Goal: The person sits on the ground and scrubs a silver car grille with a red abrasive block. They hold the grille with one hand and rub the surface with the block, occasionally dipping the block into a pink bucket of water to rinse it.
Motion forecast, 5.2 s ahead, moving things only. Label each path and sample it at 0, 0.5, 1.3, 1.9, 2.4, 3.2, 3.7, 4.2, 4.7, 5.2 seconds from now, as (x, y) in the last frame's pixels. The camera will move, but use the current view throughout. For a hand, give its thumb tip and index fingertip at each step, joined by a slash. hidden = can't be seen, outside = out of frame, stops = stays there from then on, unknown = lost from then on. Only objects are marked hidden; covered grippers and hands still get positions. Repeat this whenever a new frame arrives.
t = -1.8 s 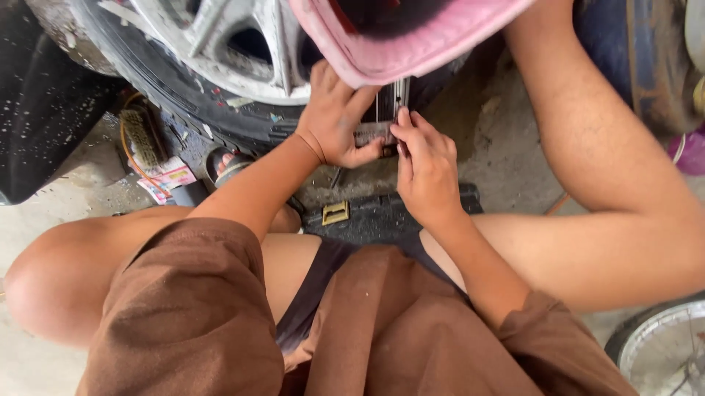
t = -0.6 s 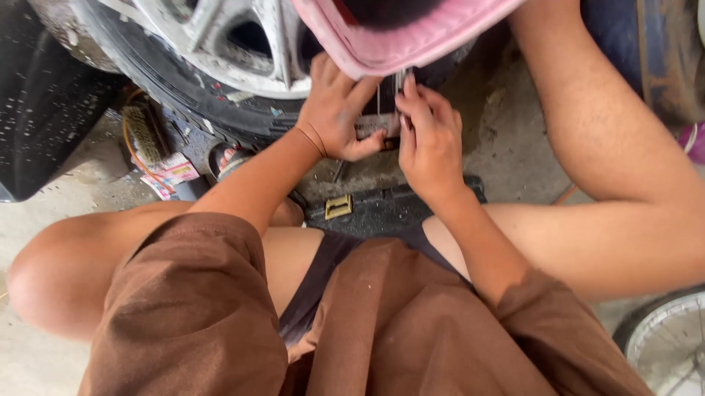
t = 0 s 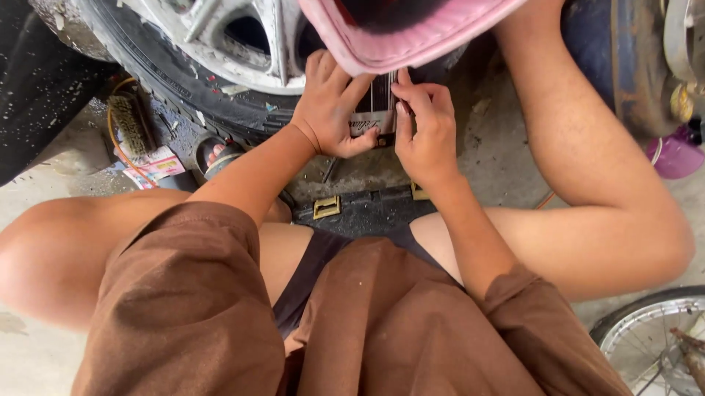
right hand: (403, 109)/(394, 93) (405, 109)/(396, 96) (399, 102)/(399, 91) (412, 101)/(403, 92) (412, 97)/(403, 88) (404, 94)/(401, 87) (411, 92)/(404, 82) (415, 89)/(406, 83) (412, 86)/(404, 87) (407, 84)/(408, 86)

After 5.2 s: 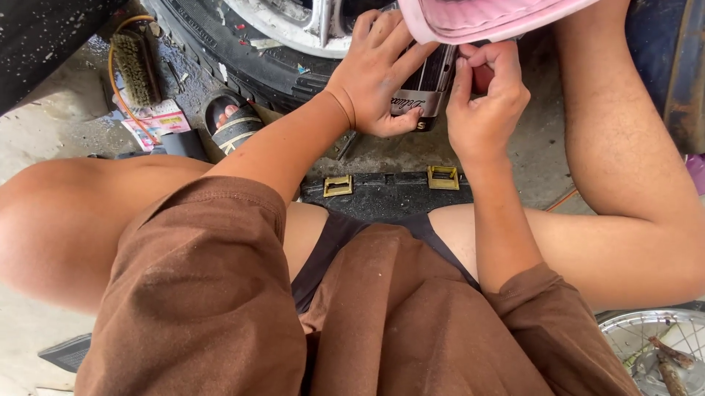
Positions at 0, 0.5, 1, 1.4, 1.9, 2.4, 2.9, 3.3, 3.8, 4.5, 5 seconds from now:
silver and black grille piece: (424, 81) (423, 82) (422, 85) (425, 84) (425, 81) (424, 82) (425, 80) (426, 80) (423, 78) (431, 90) (445, 101)
red abrasive block: (481, 78) (479, 78) (477, 82) (485, 81) (487, 79) (476, 84) (471, 92) (473, 88) (476, 72) (459, 127) (481, 141)
left hand: (425, 107)/(443, 39) (425, 110)/(440, 43) (424, 111)/(441, 40) (425, 110)/(439, 43) (424, 110)/(438, 42) (426, 109)/(439, 43) (428, 109)/(440, 41) (428, 111)/(438, 40) (429, 111)/(438, 42) (433, 141)/(454, 33) (445, 162)/(442, 39)
right hand: (469, 63)/(472, 66) (469, 60)/(472, 67) (468, 60)/(473, 66) (473, 62)/(481, 65) (471, 57)/(480, 65) (467, 76)/(472, 71) (469, 78)/(472, 81) (466, 71)/(466, 79) (469, 56)/(471, 65) (448, 138)/(467, 44) (463, 151)/(457, 113)

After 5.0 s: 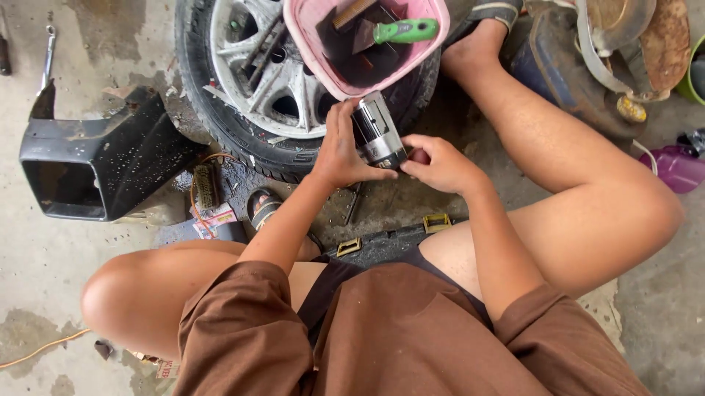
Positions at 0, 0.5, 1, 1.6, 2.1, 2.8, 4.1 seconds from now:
silver and black grille piece: (377, 132) (356, 155) (346, 156) (353, 146) (355, 143) (356, 144) (362, 141)
red abrasive block: (419, 157) (414, 143) (377, 147) (367, 156) (367, 155) (359, 165) (361, 164)
left hand: (395, 175)/(360, 99) (358, 163)/(353, 148) (352, 166)/(342, 144) (363, 166)/(357, 139) (364, 167)/(358, 142) (368, 170)/(359, 142) (378, 175)/(367, 140)
right hand: (407, 166)/(396, 145) (404, 156)/(404, 115) (369, 152)/(364, 139) (355, 154)/(349, 144) (358, 161)/(353, 144) (355, 171)/(349, 151) (359, 178)/(355, 158)

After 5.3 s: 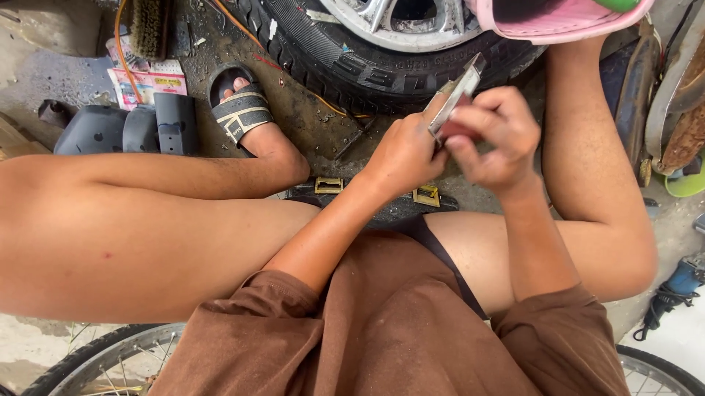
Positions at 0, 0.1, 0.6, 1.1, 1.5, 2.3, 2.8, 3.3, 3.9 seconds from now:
red abrasive block: (457, 123) (459, 127) (467, 120) (451, 136) (468, 130) (470, 139) (455, 133) (456, 130) (485, 109)
right hand: (451, 137)/(454, 113) (447, 144)/(449, 120) (460, 144)/(457, 117) (453, 151)/(449, 119) (473, 147)/(462, 122) (467, 154)/(466, 127) (449, 148)/(455, 123) (452, 143)/(453, 127) (471, 123)/(464, 120)

